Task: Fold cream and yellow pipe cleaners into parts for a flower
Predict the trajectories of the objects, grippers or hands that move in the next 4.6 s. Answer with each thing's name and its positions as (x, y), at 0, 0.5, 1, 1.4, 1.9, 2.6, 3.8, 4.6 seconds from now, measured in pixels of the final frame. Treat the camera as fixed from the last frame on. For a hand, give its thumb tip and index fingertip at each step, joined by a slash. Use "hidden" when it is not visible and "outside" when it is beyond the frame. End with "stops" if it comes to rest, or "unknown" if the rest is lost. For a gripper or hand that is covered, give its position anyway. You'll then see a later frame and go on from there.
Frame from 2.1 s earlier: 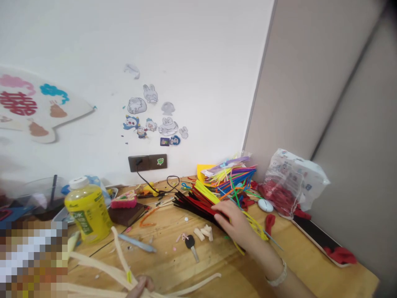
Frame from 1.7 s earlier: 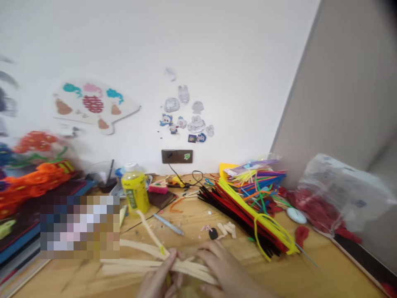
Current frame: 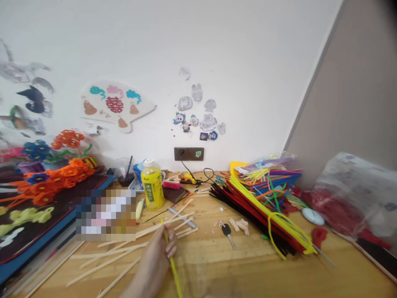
single yellow pipe cleaner: (178, 286) (184, 290) (209, 289) (211, 291) (205, 292) (212, 292) (214, 297) (220, 297)
left hand: (166, 225)/(171, 228) (183, 228)/(188, 232) (204, 262)/(208, 255) (206, 264)/(207, 257) (209, 267)/(213, 264) (209, 269)/(215, 260) (201, 262)/(211, 265) (202, 260)/(207, 267)

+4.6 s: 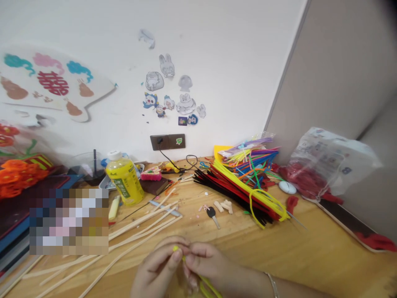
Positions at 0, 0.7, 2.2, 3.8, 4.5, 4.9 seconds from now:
single yellow pipe cleaner: (202, 282) (174, 234) (186, 232) (201, 239) (193, 263) (191, 270)
left hand: (183, 250)/(189, 255) (155, 227)/(155, 225) (172, 233)/(174, 235) unknown
right hand: (187, 255)/(186, 275) (196, 231)/(201, 246) (208, 212)/(209, 219) (212, 206)/(210, 213) (188, 247)/(198, 263) (190, 249)/(196, 265)

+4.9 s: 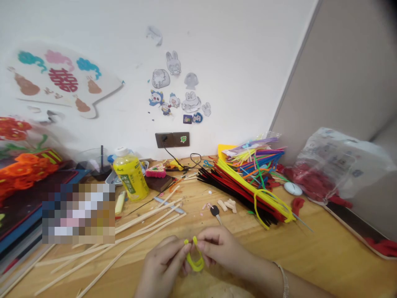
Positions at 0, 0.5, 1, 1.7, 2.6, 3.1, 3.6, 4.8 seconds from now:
single yellow pipe cleaner: (196, 267) (201, 273) (204, 285) (206, 283) (193, 252) hidden hidden (192, 244)
left hand: (192, 246)/(193, 266) (197, 255)/(198, 269) (201, 270)/(211, 265) (198, 265)/(211, 269) (190, 246)/(195, 249) (194, 249)/(198, 263) (189, 242)/(191, 259) (180, 234)/(183, 248)
right hand: (195, 245)/(200, 262) (196, 254)/(198, 266) (202, 273)/(205, 280) (196, 266)/(199, 274) (193, 260)/(186, 254) (196, 259)/(193, 263) (192, 250)/(194, 261) (199, 244)/(200, 257)

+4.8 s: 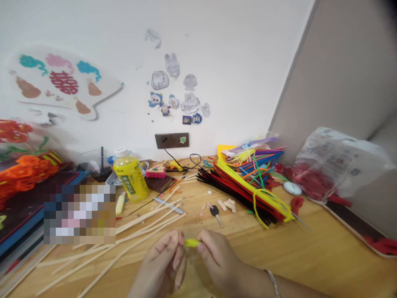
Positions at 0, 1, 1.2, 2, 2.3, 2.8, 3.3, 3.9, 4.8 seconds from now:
left hand: (180, 234)/(183, 247) (177, 234)/(179, 250) (178, 234)/(179, 249) (184, 240)/(188, 249) (182, 236)/(184, 246) (180, 235)/(182, 245) (180, 234)/(182, 247) (178, 232)/(179, 244) (183, 233)/(184, 237)
right hand: (199, 244)/(200, 256) (199, 241)/(198, 251) (199, 239)/(197, 248) (194, 253)/(190, 253) (200, 252)/(193, 253) (193, 247)/(192, 254) (192, 248)/(195, 259) (194, 244)/(201, 256) (195, 265)/(200, 264)

